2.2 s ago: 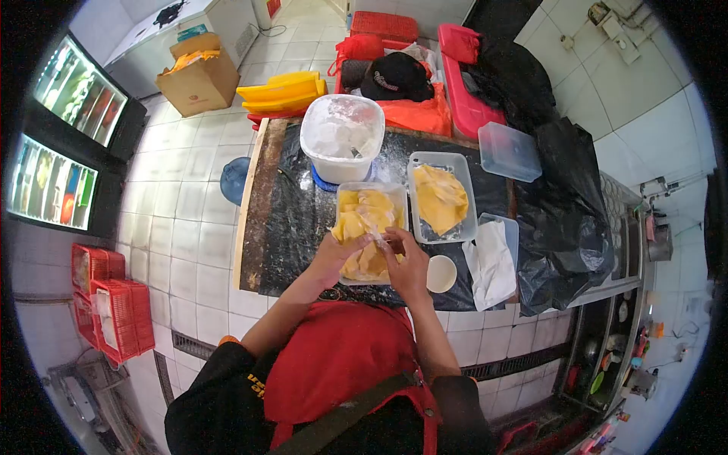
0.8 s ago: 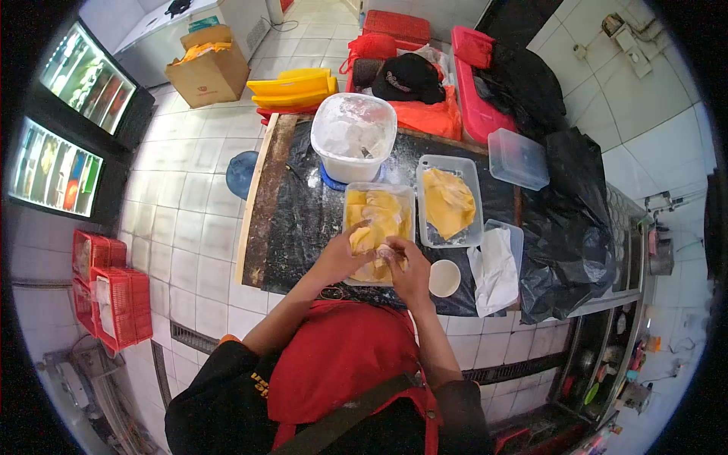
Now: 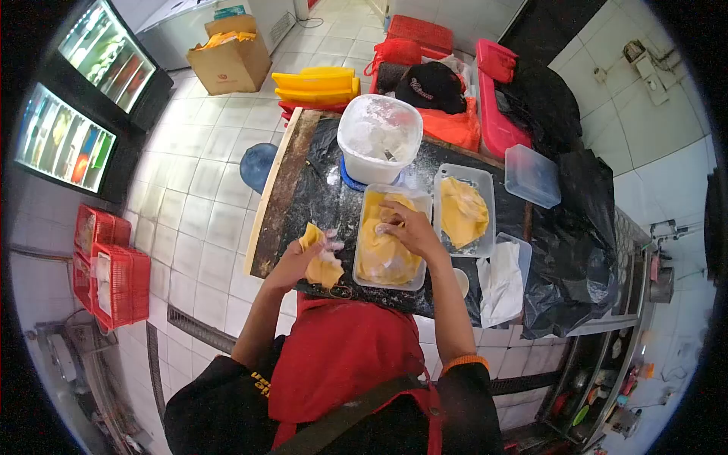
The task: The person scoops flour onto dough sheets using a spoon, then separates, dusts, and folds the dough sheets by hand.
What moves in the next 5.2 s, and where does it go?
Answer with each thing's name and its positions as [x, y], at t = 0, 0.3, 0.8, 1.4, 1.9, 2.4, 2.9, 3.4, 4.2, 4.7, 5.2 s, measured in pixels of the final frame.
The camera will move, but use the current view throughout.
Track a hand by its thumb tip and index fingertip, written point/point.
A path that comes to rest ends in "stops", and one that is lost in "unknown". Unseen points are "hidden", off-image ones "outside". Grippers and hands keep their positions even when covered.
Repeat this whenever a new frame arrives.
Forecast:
small bunch of yellow dough sheets: [321, 257] [341, 247] [361, 232] [365, 232] [362, 235] [373, 256] [370, 248] [380, 243] [388, 240] [375, 263] [377, 271]
left hand: [327, 243]/[336, 235] [330, 226]/[345, 210] [376, 238]/[378, 230] [381, 246]/[379, 234] [372, 246]/[366, 225] [373, 279]/[358, 221] [368, 251]/[372, 240] [376, 257]/[384, 234] [400, 256]/[399, 245] [379, 276]/[375, 239] [364, 295]/[359, 260]
right hand: [382, 230]/[382, 206] [380, 228]/[382, 203] [394, 255]/[404, 244] [413, 268]/[417, 247] [391, 253]/[396, 240] [385, 243]/[389, 227] [394, 232]/[404, 213] [397, 257]/[414, 234] [417, 277]/[419, 255] [390, 276]/[396, 257] [384, 251]/[389, 238]

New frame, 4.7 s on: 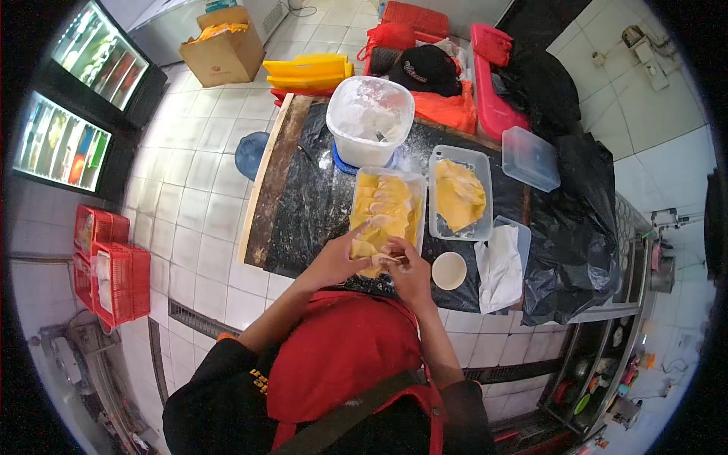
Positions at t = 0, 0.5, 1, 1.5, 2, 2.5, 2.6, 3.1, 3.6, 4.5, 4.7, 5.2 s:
metal spoon: [380, 136] [380, 136] [380, 136] [372, 116] [358, 106] [392, 130] [404, 148] [411, 202] [434, 178] [381, 136] stops
left hand: [371, 260]/[367, 222] [356, 280]/[352, 244] [347, 267]/[339, 245] [276, 238]/[274, 215] [244, 211]/[248, 195] [261, 202]/[268, 183] [266, 204]/[272, 187] [280, 223]/[285, 205] [306, 251]/[305, 233] [328, 277]/[322, 260] [325, 279]/[318, 263] [318, 240]/[318, 225]
right hand: [384, 260]/[390, 241] [377, 235]/[382, 221] [398, 171]/[399, 152] [380, 128]/[370, 121] [360, 103]/[365, 105] [430, 142]/[428, 144] [446, 160]/[444, 160] [433, 210]/[434, 209] [449, 178]/[453, 173] [468, 208]/[468, 193] [468, 202]/[471, 182] [465, 203]/[470, 183]

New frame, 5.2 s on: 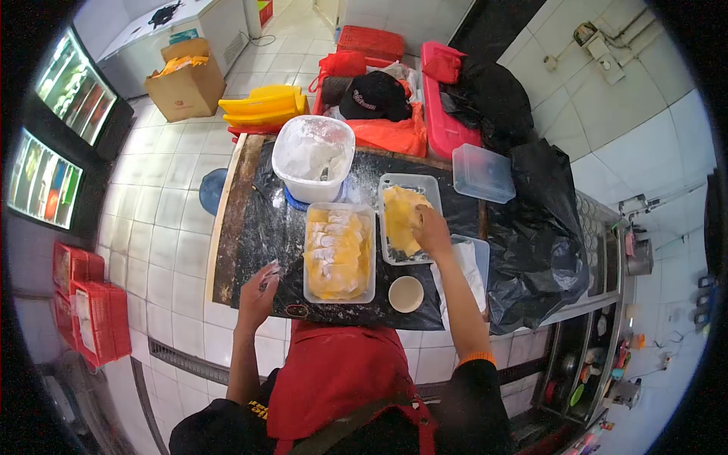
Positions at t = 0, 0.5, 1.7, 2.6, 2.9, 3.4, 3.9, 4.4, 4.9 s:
stack of yellow dough sheets: [403, 222] [403, 218] [402, 221] [401, 223] [400, 227] [399, 220] [402, 218] [344, 245] [334, 258]
left hand: [274, 278]/[273, 263] [263, 246]/[265, 233] [266, 246]/[268, 231] [261, 258]/[263, 244] [255, 264]/[257, 250] [255, 243]/[258, 230] [282, 234]/[294, 222] [330, 219]/[360, 215] [331, 225]/[353, 220]
right hand: [415, 227]/[418, 207] [418, 230]/[419, 211] [419, 245]/[415, 218] [415, 233]/[417, 210] [418, 250]/[412, 225] [414, 230]/[402, 206] [412, 240]/[421, 206] [376, 237]/[387, 216] [359, 247]/[364, 235]

